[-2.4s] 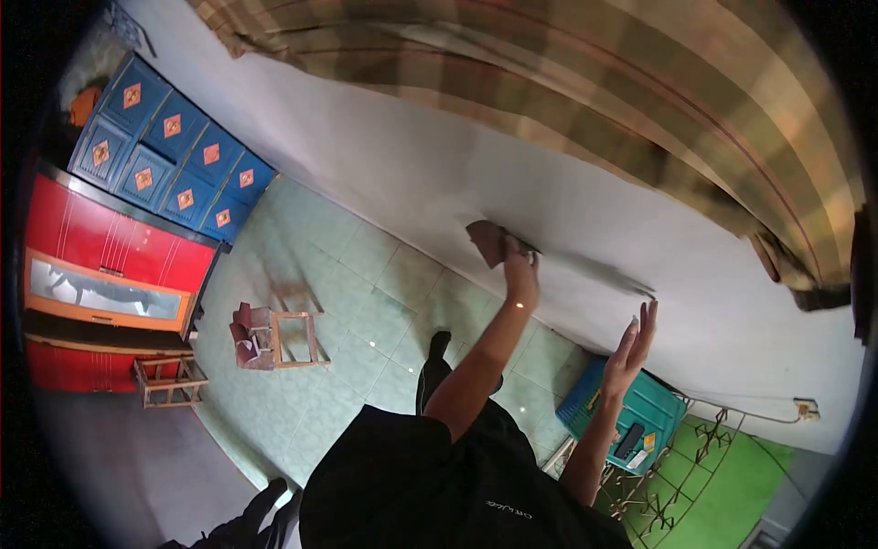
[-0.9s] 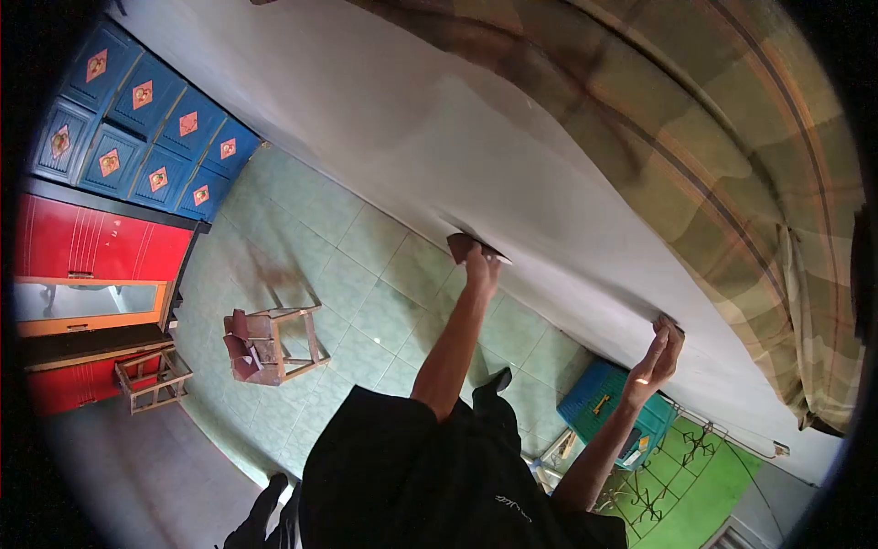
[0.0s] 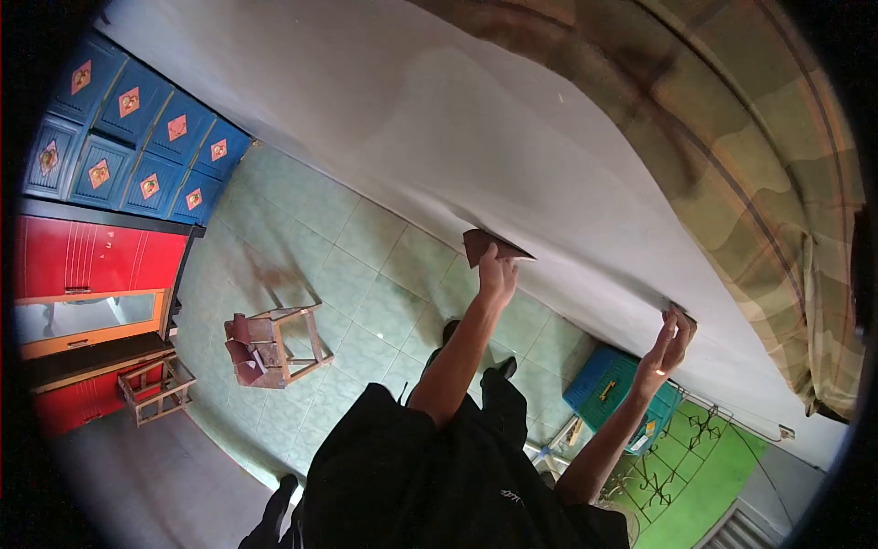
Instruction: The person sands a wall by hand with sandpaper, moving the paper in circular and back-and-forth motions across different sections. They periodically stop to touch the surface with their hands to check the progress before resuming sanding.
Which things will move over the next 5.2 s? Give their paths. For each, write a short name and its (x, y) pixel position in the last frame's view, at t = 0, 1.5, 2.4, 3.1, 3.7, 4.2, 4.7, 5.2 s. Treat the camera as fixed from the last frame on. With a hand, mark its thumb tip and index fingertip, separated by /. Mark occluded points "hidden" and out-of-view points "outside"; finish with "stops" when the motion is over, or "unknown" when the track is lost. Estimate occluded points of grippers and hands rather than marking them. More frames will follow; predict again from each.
brown sandpaper sheet: (488, 247) (484, 251) (508, 261) (520, 268) (519, 252) (565, 278) (602, 298) (594, 295)
left hand: (490, 238)/(502, 230) (490, 243)/(498, 238) (515, 249)/(527, 240) (516, 250)/(530, 245) (513, 239)/(529, 232) (570, 268)/(577, 256) (609, 292)/(611, 280) (598, 285)/(601, 277)
right hand: (672, 319)/(670, 307) (673, 320)/(670, 303) (666, 316)/(665, 303) (668, 317)/(668, 302) (700, 361)/(729, 362) (702, 373)/(731, 370) (713, 383)/(734, 370) (712, 383)/(719, 369)

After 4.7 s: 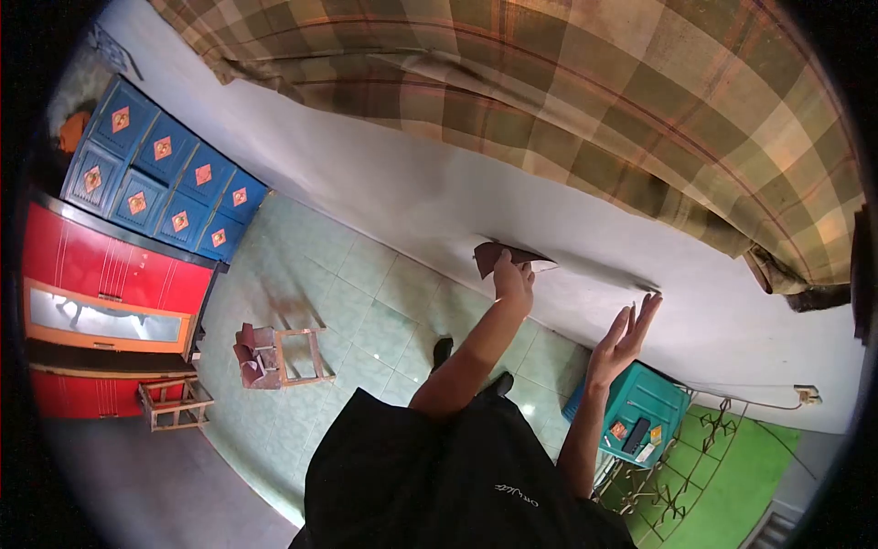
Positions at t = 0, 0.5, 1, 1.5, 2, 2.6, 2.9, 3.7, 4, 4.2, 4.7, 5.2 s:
brown sandpaper sheet: (503, 257) (515, 266) (479, 261) (408, 238) (383, 231) (351, 209) (330, 194) (283, 141) (271, 114) (292, 133) (284, 124) (275, 122)
left hand: (503, 247)/(515, 242) (512, 253)/(522, 250) (477, 245)/(487, 242) (402, 223)/(413, 223) (381, 219)/(390, 217) (353, 201)/(361, 200) (331, 184)/(343, 182) (297, 148)/(287, 132) (289, 121)/(271, 104) (300, 144)/(294, 123) (288, 142)/(282, 114) (283, 139)/(279, 114)
right hand: (628, 310)/(660, 294) (632, 314)/(639, 297) (611, 297)/(618, 286) (478, 225)/(479, 216) (409, 192)/(406, 185) (390, 181)/(395, 175) (386, 180)/(391, 173) (380, 174)/(387, 170) (368, 174)/(375, 170) (336, 180)/(346, 171) (304, 159)/(312, 148) (310, 148)/(319, 134)

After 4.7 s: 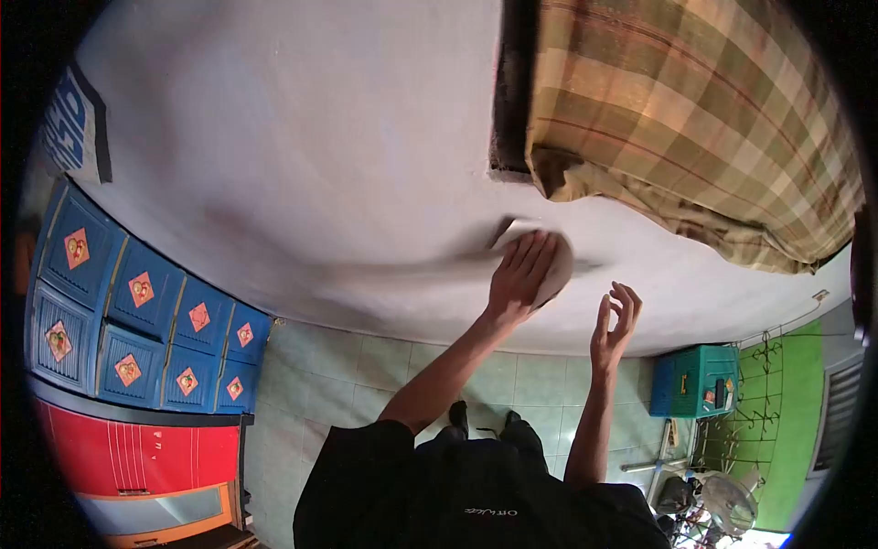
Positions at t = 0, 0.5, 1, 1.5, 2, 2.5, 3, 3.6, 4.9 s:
brown sandpaper sheet: (538, 254) (531, 253) (510, 269) (481, 271) (465, 254) (448, 265) (402, 253) (342, 195) (340, 198)
left hand: (546, 276)/(544, 241) (547, 274)/(550, 243) (527, 277)/(520, 248) (495, 274)/(483, 248) (484, 249)/(472, 222) (463, 270)/(451, 243) (420, 260)/(406, 232) (363, 214)/(355, 177) (383, 213)/(364, 190)
right hand: (609, 295)/(616, 281) (634, 283)/(641, 268) (635, 274)/(635, 262) (636, 273)/(633, 263) (634, 273)/(633, 263) (624, 287)/(625, 271) (546, 296)/(564, 271) (480, 279)/(520, 256) unknown

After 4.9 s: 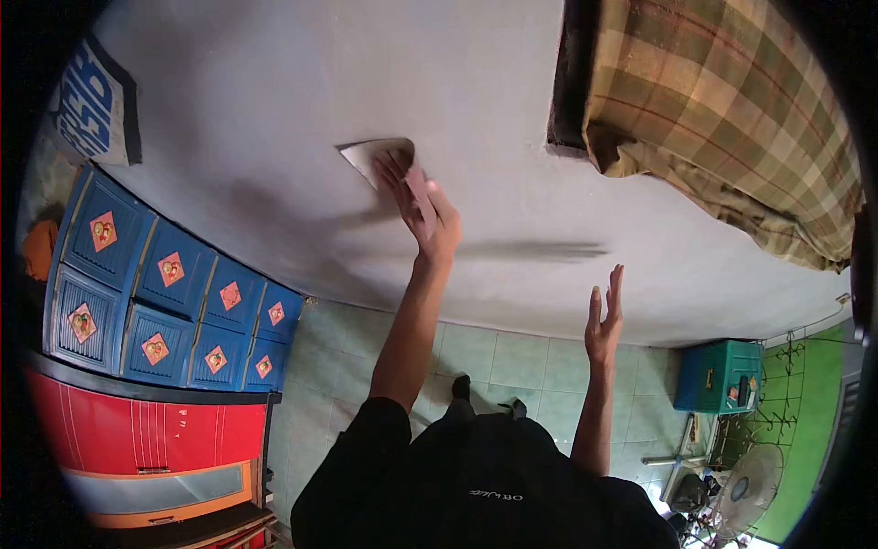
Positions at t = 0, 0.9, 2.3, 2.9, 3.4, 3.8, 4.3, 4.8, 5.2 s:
brown sandpaper sheet: (391, 169) (480, 274) (516, 286) (524, 267) (500, 263) (470, 300) (479, 306) (490, 308) (500, 305)
left hand: (434, 185)/(415, 162) (494, 277)/(489, 256) (502, 275)/(513, 267) (509, 254)/(525, 246) (492, 257)/(508, 249) (463, 289)/(474, 285) (471, 296)/(479, 289) (482, 298)/(490, 290) (493, 297)/(502, 288)

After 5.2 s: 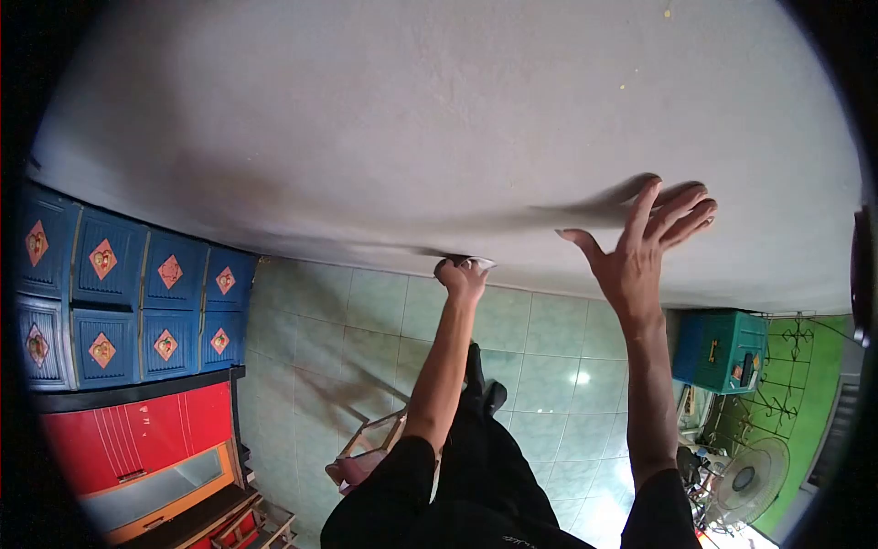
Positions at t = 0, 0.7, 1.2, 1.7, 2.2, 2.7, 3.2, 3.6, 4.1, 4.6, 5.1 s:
brown sandpaper sheet: (464, 264) (461, 265) (475, 266) (486, 269) (481, 266) (490, 268) (427, 266) (422, 260) (410, 258) (410, 259) (431, 265)
left hand: (453, 253)/(466, 240) (447, 261)/(461, 247) (464, 260)/(475, 246) (476, 266)/(489, 250) (471, 265)/(482, 246) (476, 262)/(487, 247) (416, 253)/(429, 240) (413, 256)/(427, 242) (402, 251)/(415, 239) (397, 251)/(409, 238) (419, 255)/(432, 244)
right hand: (566, 229)/(658, 178) (539, 243)/(625, 228) (537, 251)/(620, 225) (534, 268)/(624, 226) unknown

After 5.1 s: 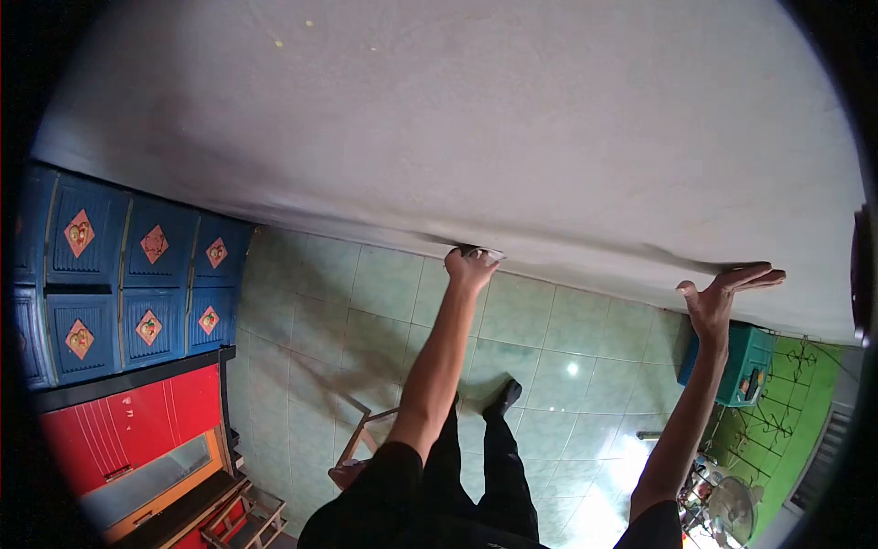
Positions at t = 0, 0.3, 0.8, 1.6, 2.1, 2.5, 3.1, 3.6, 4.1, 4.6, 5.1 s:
brown sandpaper sheet: (473, 254) (494, 254) (524, 261) (567, 270) (554, 271) (537, 267) (501, 259) (443, 247) (444, 248) (411, 245) (411, 249)
left hand: (460, 241)/(475, 228) (482, 246)/(498, 232) (518, 252)/(532, 239) (558, 264)/(570, 248) (542, 260)/(556, 249) (524, 256)/(536, 243) (489, 248)/(502, 236) (439, 240)/(444, 233) (446, 239)/(430, 235) (404, 232)/(415, 221) (404, 237)/(417, 225)
right hand: (673, 284)/(767, 263) (665, 283)/(764, 264) (694, 287)/(777, 272) (707, 292)/(782, 268) (713, 291)/(782, 264) (713, 290)/(781, 260) (722, 294)/(788, 269) (723, 276)/(785, 270) (593, 228)/(709, 185) (616, 248)/(720, 206) (650, 256)/(727, 212)

